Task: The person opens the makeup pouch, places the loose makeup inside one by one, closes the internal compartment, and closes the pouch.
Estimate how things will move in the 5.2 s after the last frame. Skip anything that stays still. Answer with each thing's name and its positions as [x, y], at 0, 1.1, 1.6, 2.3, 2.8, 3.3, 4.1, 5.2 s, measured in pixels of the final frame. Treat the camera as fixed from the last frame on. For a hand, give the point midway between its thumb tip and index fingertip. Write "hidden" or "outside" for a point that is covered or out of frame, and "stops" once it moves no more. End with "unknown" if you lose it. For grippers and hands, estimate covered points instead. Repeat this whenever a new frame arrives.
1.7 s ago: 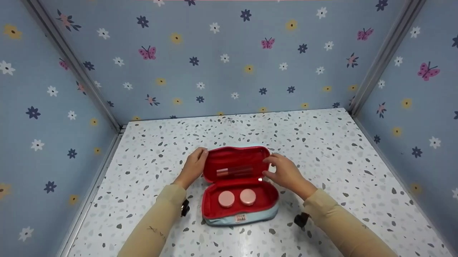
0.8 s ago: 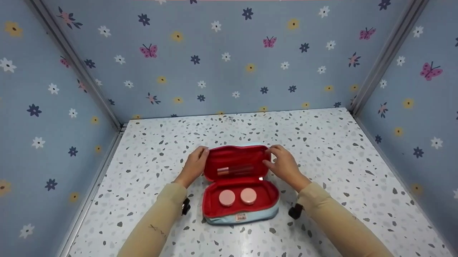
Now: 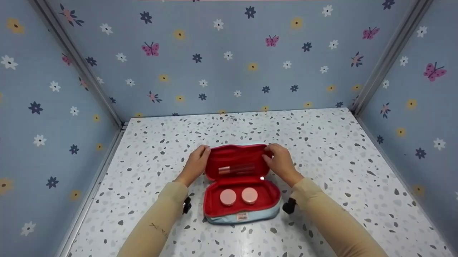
right hand: [258, 150] [259, 149] [259, 150] [258, 152] [251, 153] [245, 154] [233, 155] [215, 158]

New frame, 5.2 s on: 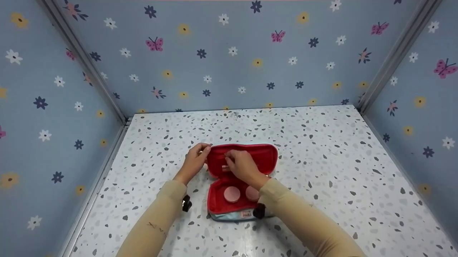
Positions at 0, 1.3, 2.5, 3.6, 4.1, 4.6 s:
right hand: [220, 155] [209, 156] [249, 154] [269, 145] [271, 147] [274, 143]

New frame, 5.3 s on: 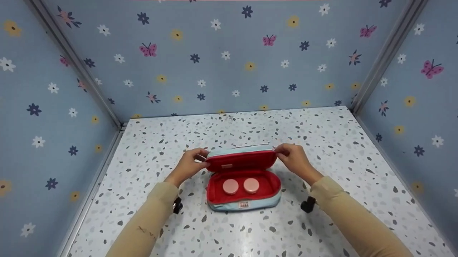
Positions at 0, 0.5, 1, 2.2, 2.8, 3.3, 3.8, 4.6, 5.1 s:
light blue makeup pouch with red lining and handle: [243, 179] [243, 184] [243, 187] stops
left hand: [205, 156] [206, 170] [207, 180] [231, 176] [232, 182] [231, 184] [226, 188] [229, 188] [238, 186]
right hand: [271, 150] [272, 162] [273, 173] [271, 162] [262, 160] [258, 164] [261, 170] stops

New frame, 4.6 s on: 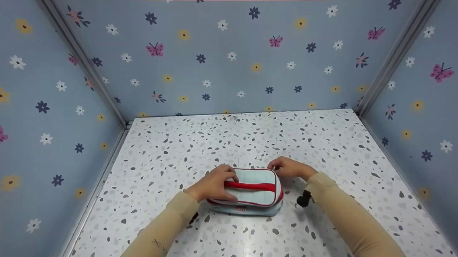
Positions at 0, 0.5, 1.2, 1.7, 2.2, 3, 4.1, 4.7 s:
light blue makeup pouch with red lining and handle: [245, 191] [245, 191] [245, 192] [245, 192] [245, 191] [249, 179] stops
left hand: [232, 189] [241, 187] [242, 187] [242, 185] [243, 183] [247, 169] stops
right hand: [265, 170] [265, 171] [273, 172] [278, 177] [281, 178] [279, 159] [283, 172] [274, 185]

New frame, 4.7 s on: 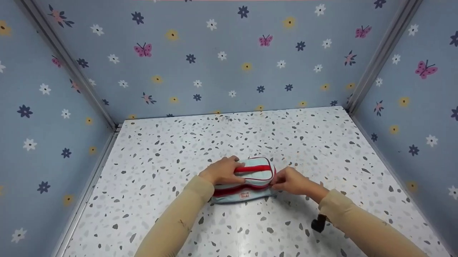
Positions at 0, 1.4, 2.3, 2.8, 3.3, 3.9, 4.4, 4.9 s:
light blue makeup pouch with red lining and handle: [243, 180] [242, 181] [241, 175] [240, 168] stops
left hand: [241, 169] [242, 169] [227, 170] [226, 159] [240, 175] [243, 179] [239, 177] [237, 179]
right hand: [267, 184] [248, 189] [249, 172] [250, 163] stops

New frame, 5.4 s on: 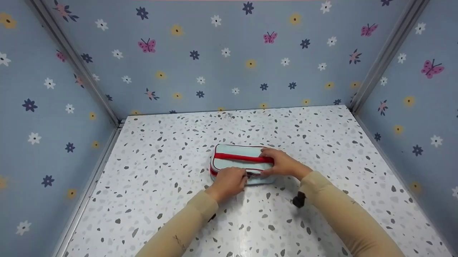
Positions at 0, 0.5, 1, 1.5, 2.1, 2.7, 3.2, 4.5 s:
left hand: [241, 175] [234, 174] [227, 174] [219, 177] [212, 176] [198, 168] [198, 159] [204, 146]

